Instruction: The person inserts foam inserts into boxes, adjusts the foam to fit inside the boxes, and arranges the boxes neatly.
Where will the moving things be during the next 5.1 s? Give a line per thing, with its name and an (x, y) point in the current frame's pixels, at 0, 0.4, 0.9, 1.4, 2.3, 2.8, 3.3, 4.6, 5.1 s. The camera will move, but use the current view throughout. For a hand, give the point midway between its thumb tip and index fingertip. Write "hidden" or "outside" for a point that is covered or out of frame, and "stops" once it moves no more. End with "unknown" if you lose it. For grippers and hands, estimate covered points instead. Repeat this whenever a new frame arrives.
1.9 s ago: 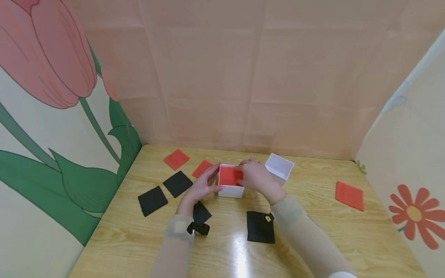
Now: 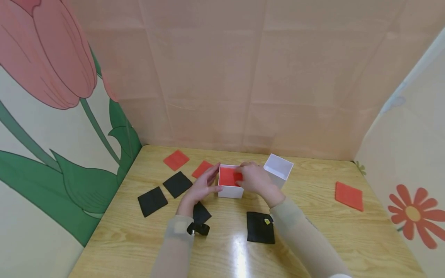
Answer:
right hand: (243, 179) (243, 176) (244, 177) (243, 176) (325, 182) (351, 191) (353, 195) stops

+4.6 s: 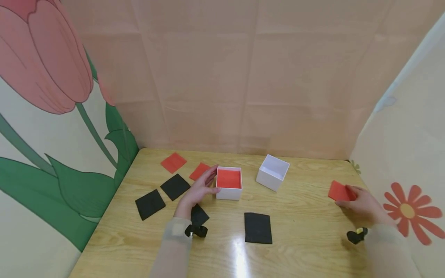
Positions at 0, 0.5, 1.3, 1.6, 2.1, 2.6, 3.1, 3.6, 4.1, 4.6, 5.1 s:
red foam square: (341, 193) (341, 193) (339, 194) (340, 194) (336, 193) (330, 188) (322, 178) (309, 173) (295, 171) (280, 170) (267, 170)
right hand: (351, 194) (351, 194) (351, 195) (351, 195) (347, 193) (340, 187) (330, 176) (317, 172) (303, 172) (288, 173) (276, 173)

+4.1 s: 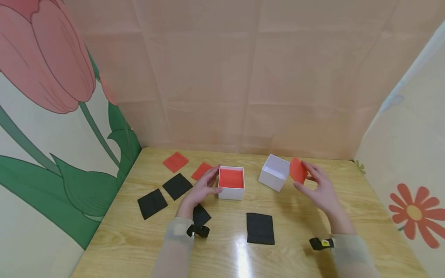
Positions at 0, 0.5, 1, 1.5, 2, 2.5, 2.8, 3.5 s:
red foam square: (298, 171) (283, 171) (269, 171) (259, 172) (249, 174) (241, 177) stops
right hand: (306, 173) (291, 173) (279, 173) (267, 174) (257, 176) (248, 179) (247, 180) (245, 177)

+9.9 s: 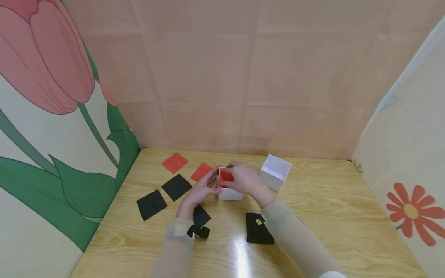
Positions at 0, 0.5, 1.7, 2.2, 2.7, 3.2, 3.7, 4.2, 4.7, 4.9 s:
left hand: (230, 177) (230, 177) (230, 177) (230, 177) (230, 177) (230, 177) (230, 177) (230, 177) (225, 175) (218, 168)
right hand: (230, 179) (229, 179) (242, 180) (243, 180) (243, 180) (245, 173) (247, 177) stops

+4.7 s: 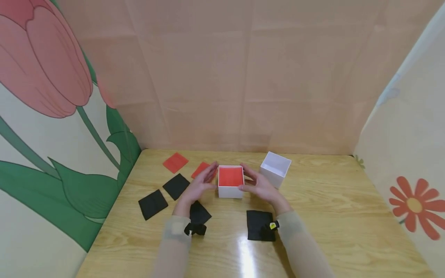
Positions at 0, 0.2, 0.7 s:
red foam square: (200, 169) (200, 169) (209, 173)
left hand: (225, 173) (218, 167) (220, 172)

